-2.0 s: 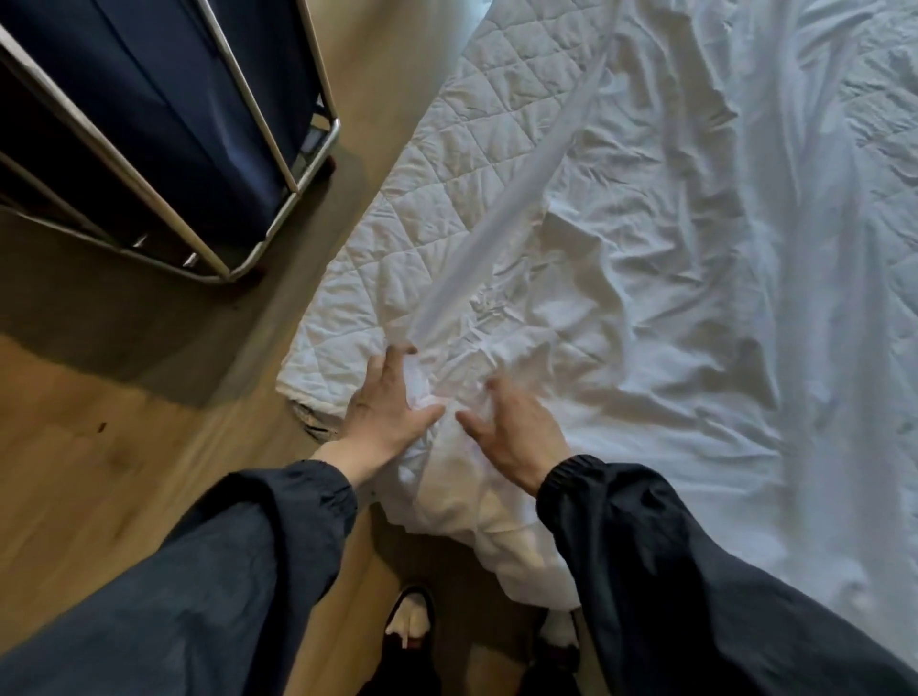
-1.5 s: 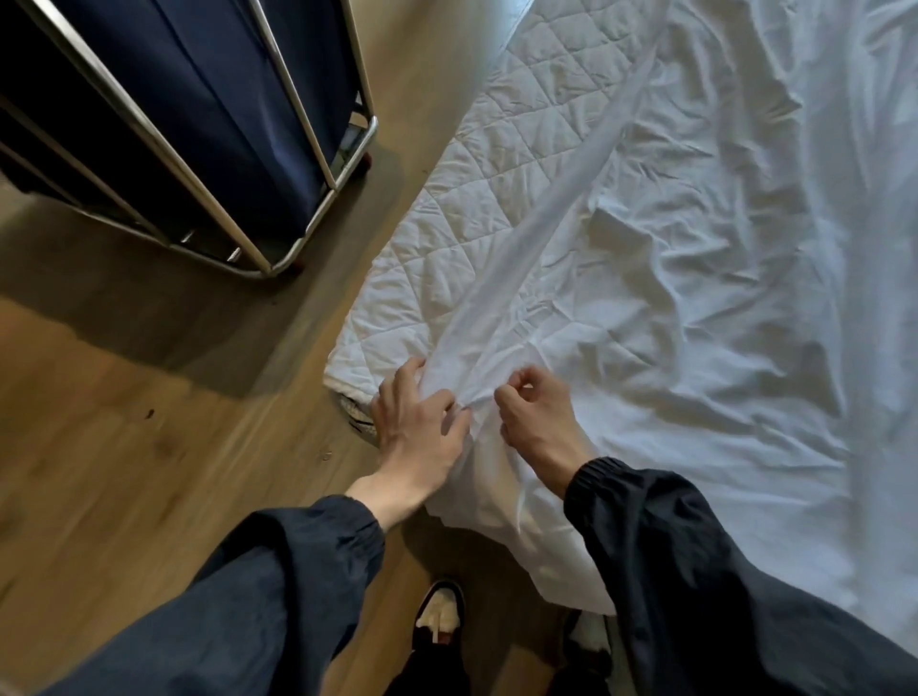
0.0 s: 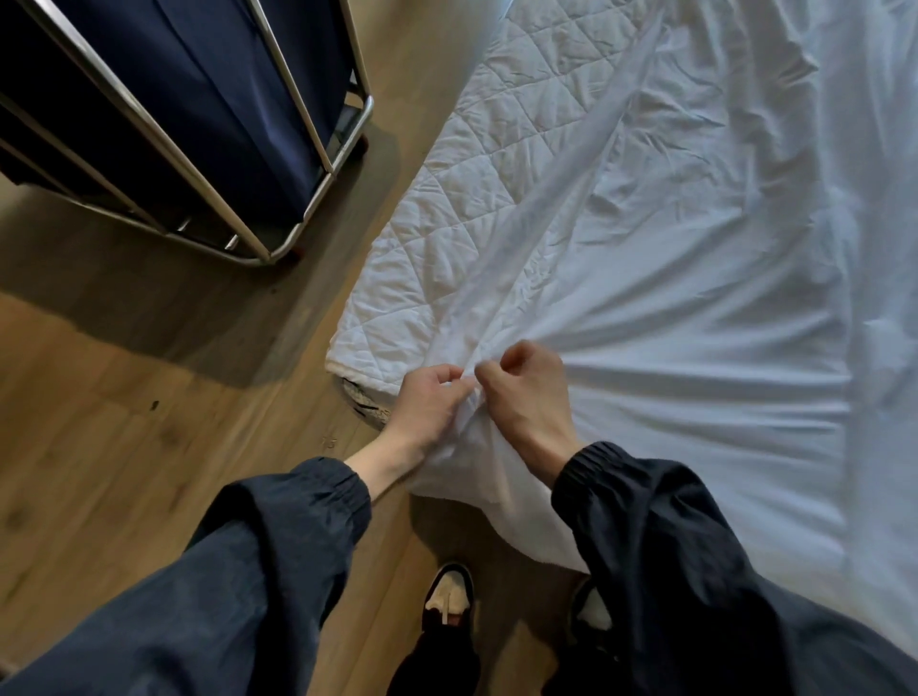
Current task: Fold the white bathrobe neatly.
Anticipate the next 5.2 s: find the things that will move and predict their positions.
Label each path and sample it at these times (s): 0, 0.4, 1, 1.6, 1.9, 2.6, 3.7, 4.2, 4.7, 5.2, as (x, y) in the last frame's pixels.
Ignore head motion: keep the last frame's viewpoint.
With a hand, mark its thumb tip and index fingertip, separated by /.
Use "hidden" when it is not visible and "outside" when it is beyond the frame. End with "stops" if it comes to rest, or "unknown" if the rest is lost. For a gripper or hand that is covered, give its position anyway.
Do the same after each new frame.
large white sheet: (696, 301) (705, 317) (692, 311) (706, 313) (711, 312) (784, 306) (787, 339) (740, 363) (716, 389) (716, 408)
left hand: (474, 372)/(481, 391) (504, 395)/(498, 409) (408, 370)/(396, 360) (616, 441)/(623, 391) (764, 475)/(748, 445) outside (738, 431)/(738, 383) (546, 408)/(549, 357) (460, 506)/(517, 452) (497, 486)/(489, 492)
right hand: (484, 364)/(491, 377) (514, 399)/(495, 380) (507, 422)/(506, 377) (735, 446)/(778, 427) (821, 505)/(882, 478) outside (896, 551)/outside (686, 519)/(722, 480) (611, 594)/(607, 509) (637, 582)/(620, 576)

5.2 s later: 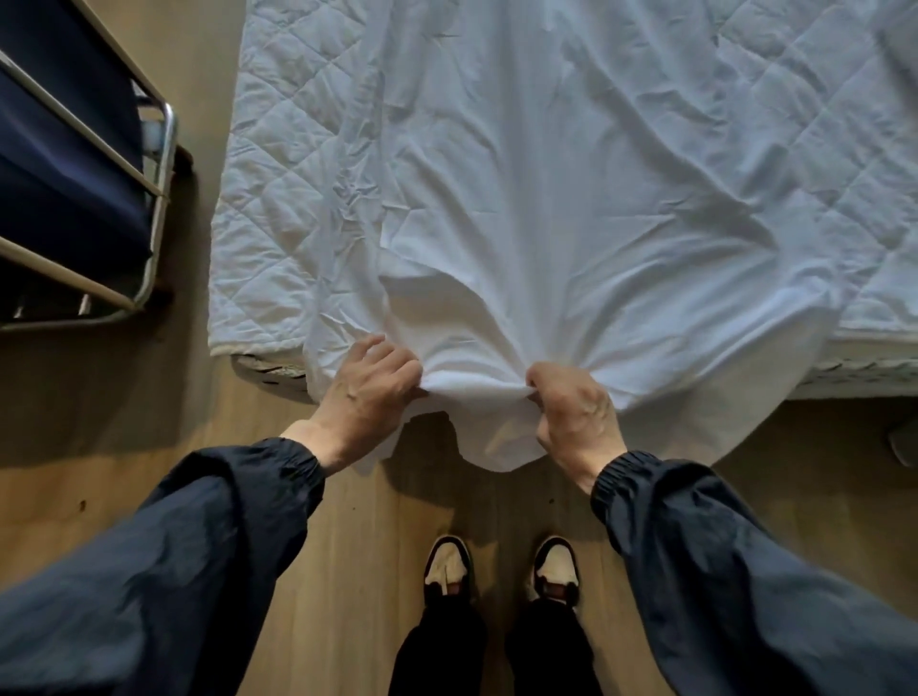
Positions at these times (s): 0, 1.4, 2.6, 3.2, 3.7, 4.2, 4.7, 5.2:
large white sheet: (552, 222) (537, 173) (524, 168) (518, 187) (520, 199) (504, 197) (507, 214) (522, 236)
left hand: (415, 378)/(407, 384) (337, 290)/(328, 301) (397, 242)/(399, 281) (384, 284)/(386, 288) (367, 260)/(364, 269) (349, 282)/(339, 304) (330, 376)/(317, 378) (346, 361)/(332, 369)
right hand: (558, 398)/(540, 397) (402, 338)/(446, 320) (362, 320)/(374, 343) (375, 320)/(374, 300) (413, 350)/(406, 336) (331, 321)/(344, 319) (356, 403)/(365, 386) (462, 399)/(468, 371)

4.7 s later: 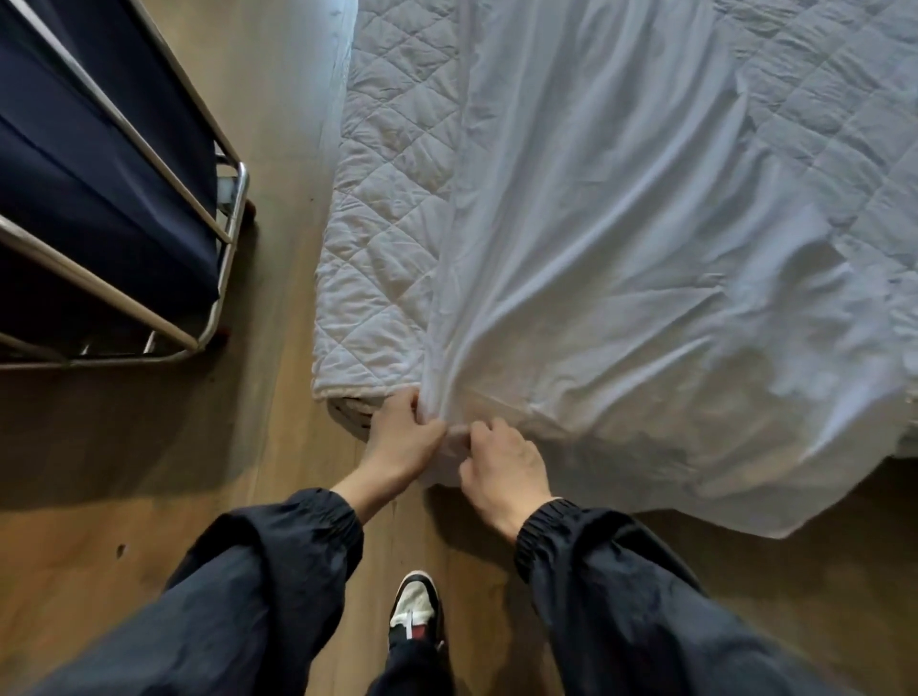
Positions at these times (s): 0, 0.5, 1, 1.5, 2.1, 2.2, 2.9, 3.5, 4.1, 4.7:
large white sheet: (631, 273) (625, 286) (614, 293) (551, 269) (538, 237) (538, 239) (550, 238) (538, 241) (515, 265) (532, 275)
left hand: (446, 425)/(436, 426) (460, 410)/(441, 417) (464, 437)/(421, 395) (710, 428)/(712, 386) (835, 441)/(809, 383) (839, 437)/(810, 383) (728, 378)/(678, 360) (532, 311)/(512, 332) (380, 333)/(381, 366) (437, 364)/(436, 390)
right hand: (469, 453)/(472, 435) (574, 451)/(575, 423) (632, 456)/(637, 427) (774, 448)/(793, 414) (878, 427)/(875, 435) (898, 437)/(897, 445) (710, 438)/(703, 403) (583, 351)/(586, 335) (426, 367)/(438, 324) (550, 358)/(600, 330)

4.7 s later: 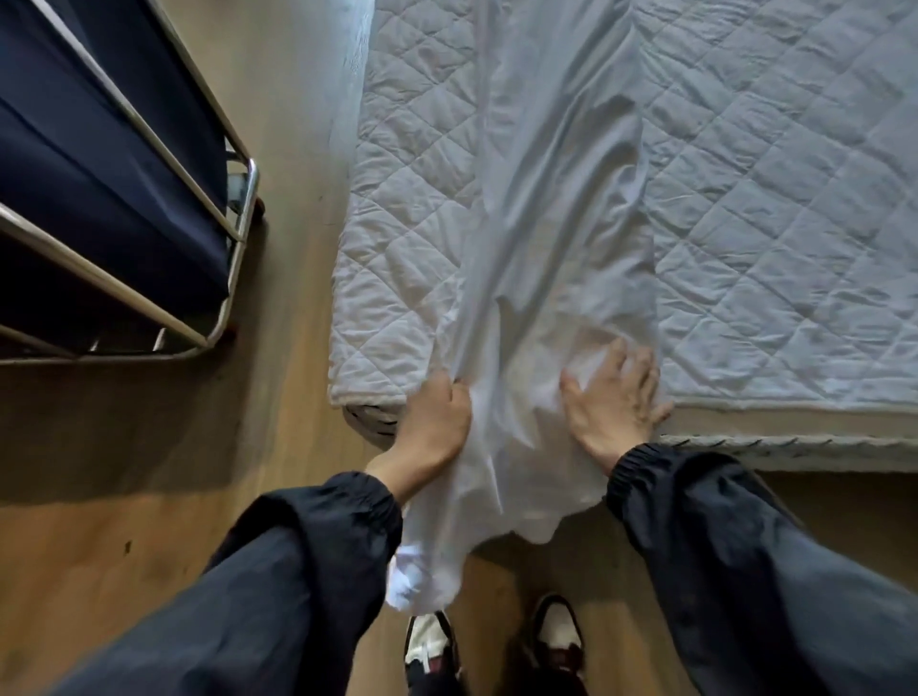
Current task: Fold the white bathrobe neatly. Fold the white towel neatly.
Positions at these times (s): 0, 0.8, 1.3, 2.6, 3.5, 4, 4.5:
large white sheet: (545, 280) (562, 258) (556, 258) outside stops
left hand: (458, 375)/(458, 401) (475, 368)/(455, 311) (522, 374)/(512, 322) unknown
right hand: (571, 369)/(621, 341) (585, 366)/(596, 335) (538, 383)/(551, 333) unknown

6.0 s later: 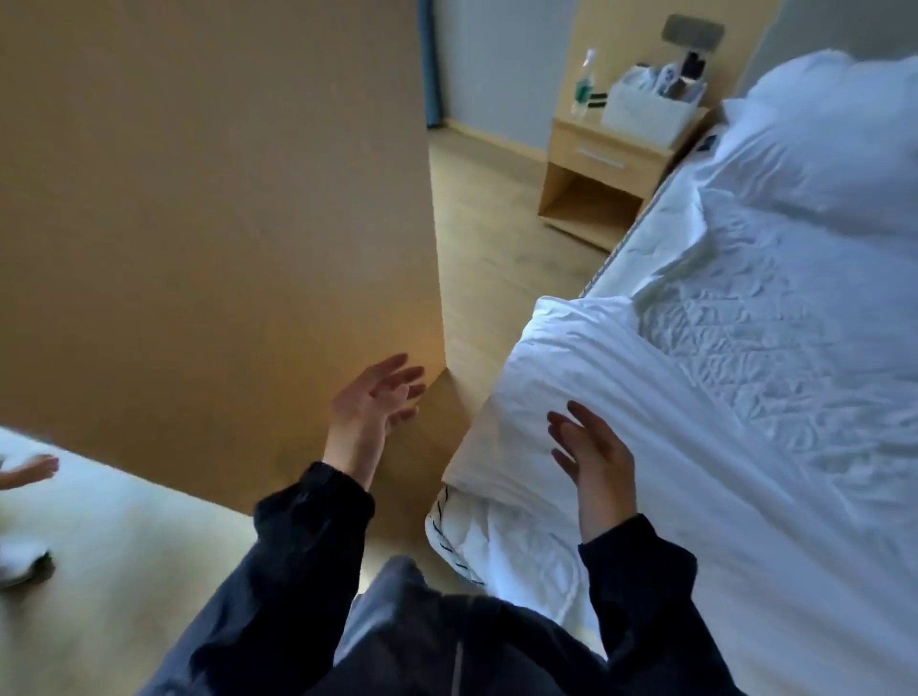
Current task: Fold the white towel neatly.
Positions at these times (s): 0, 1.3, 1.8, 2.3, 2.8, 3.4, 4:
large white sheet: (703, 502) (703, 502) (703, 502) (679, 505) (688, 534) (646, 551) (657, 528)
left hand: (399, 388)/(409, 359) (630, 291)/(642, 286) (626, 329)/(641, 318) (597, 340)/(597, 333) (527, 354)/(529, 353) (540, 382)/(549, 372) (571, 345)/(558, 348)
right hand: (562, 429)/(565, 405) (658, 333)/(670, 333) (643, 336)/(662, 329) (634, 354)/(628, 345) (601, 408)/(598, 407) (542, 431)/(545, 426) (577, 378)/(590, 377)

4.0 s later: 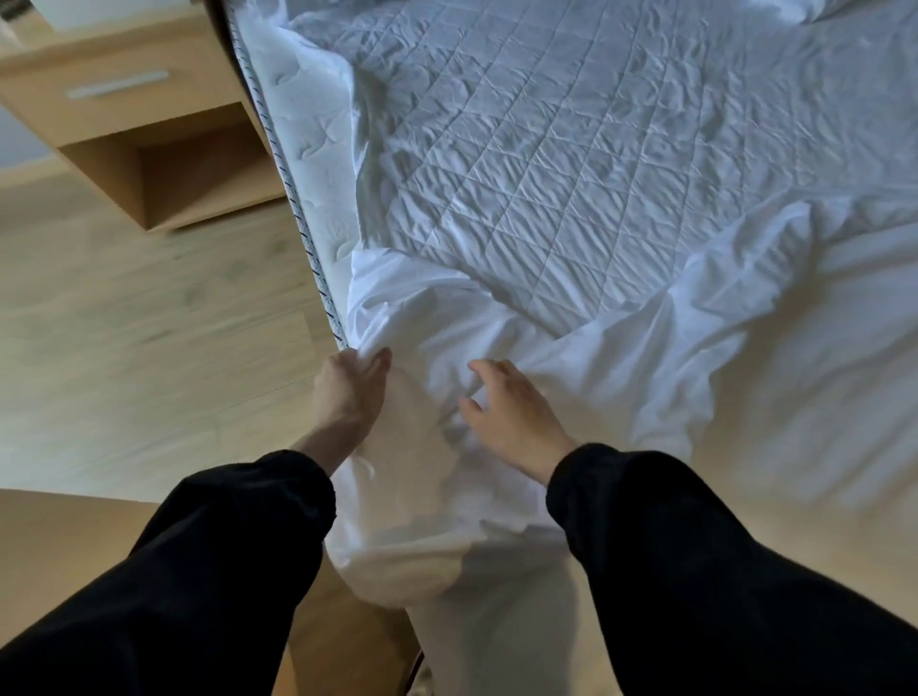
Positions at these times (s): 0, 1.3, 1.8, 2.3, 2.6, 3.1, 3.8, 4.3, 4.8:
large white sheet: (688, 416) (618, 440) (588, 477) (602, 449) (637, 458) (697, 462) (670, 471) (650, 424) (622, 417)
left hand: (387, 350)/(374, 377) (391, 439)/(373, 412) (258, 516)/(233, 548) (333, 492)/(341, 462) (435, 493)/(421, 451) (354, 506)/(340, 527) (452, 645)/(438, 560) (370, 604)/(346, 533) (300, 551)/(267, 518)
right hand: (464, 391)/(469, 365) (366, 518)/(391, 530) (262, 595)/(276, 620) (407, 474)/(445, 477) (450, 488)/(477, 508) (526, 556)/(557, 584) (509, 525)/(536, 563) (498, 414)/(520, 474) (392, 455)/(440, 459)

